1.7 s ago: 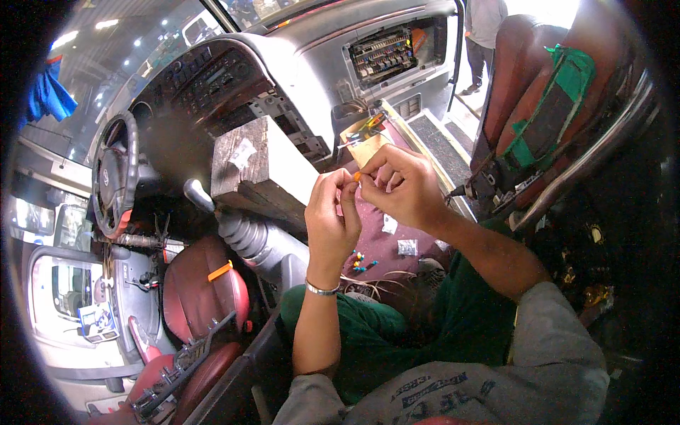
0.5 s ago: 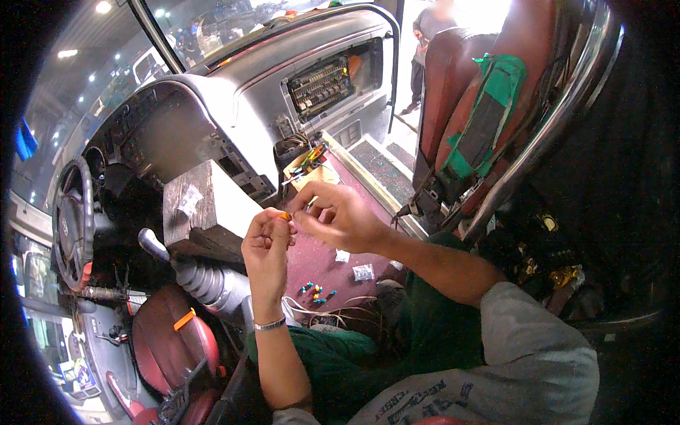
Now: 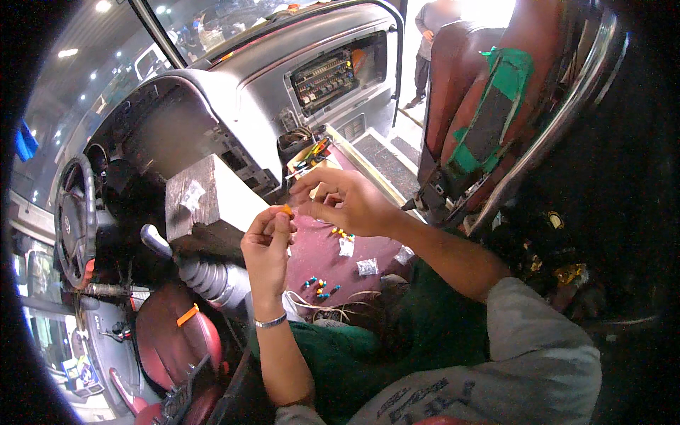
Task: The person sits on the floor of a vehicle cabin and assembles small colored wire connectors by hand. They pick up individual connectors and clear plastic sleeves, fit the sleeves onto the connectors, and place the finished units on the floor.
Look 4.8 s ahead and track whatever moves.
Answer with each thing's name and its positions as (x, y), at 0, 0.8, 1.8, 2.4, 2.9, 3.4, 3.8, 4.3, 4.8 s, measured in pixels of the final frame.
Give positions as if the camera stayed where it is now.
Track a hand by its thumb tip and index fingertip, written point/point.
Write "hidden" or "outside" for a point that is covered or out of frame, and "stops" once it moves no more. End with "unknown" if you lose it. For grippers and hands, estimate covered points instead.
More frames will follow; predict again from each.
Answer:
small orange connector: (286, 210) (237, 212) (242, 224) (276, 216) (256, 219) hidden hidden hidden (265, 210)
small clear plastic bag of sleeves: (404, 255) hidden (402, 260) (300, 211) (273, 234) (274, 237) (279, 230) (285, 237) (275, 225)
left hand: (282, 213)/(285, 208) (227, 221)/(234, 209) (235, 222)/(241, 212) (262, 210)/(266, 204) (247, 221)/(245, 211) (241, 215)/(247, 210) (248, 207)/(253, 203) (250, 207)/(250, 204) (254, 209)/(260, 204)
right hand: (303, 210)/(297, 197) (339, 208)/(332, 186) (403, 259)/(407, 248) (308, 217)/(310, 208) (272, 236)/(274, 223) (289, 246)/(283, 233) (296, 229)/(284, 225) (295, 244)/(287, 238) (283, 229)/(281, 222)

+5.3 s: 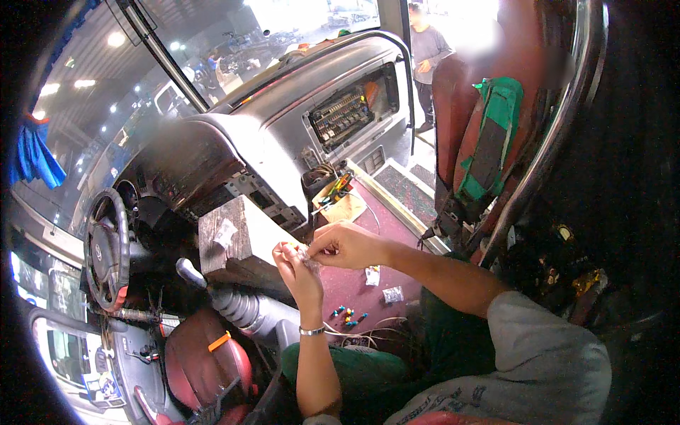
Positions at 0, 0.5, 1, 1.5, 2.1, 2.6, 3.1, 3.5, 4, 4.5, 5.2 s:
small orange connector: (290, 245) (285, 245) (279, 244) (281, 246) (277, 241) (274, 235) (290, 232) (285, 233) (300, 239) (311, 240) (312, 241)
small clear plastic bag of sleeves: (309, 260) (310, 265) (307, 268) (301, 259) (302, 251) (388, 251) (409, 270) (425, 285) stops
left hand: (282, 246)/(290, 244) (286, 244)/(294, 243) (276, 245)/(287, 242) (277, 247)/(283, 243) (275, 246)/(279, 241) (270, 238)/(278, 239) (288, 235)/(294, 232) (282, 239)/(283, 229) (296, 244)/(293, 235) (309, 243)/(305, 235) (312, 244)/(306, 236)
right hand: (319, 261)/(308, 257) (320, 265)/(313, 259) (316, 270)/(309, 263) (313, 248)/(314, 243) (304, 257)/(323, 262) (386, 254)/(393, 253) (408, 253)/(413, 249) (317, 203)/(311, 197) (325, 225)/(327, 223) (326, 235)/(321, 229) (324, 234)/(324, 231)

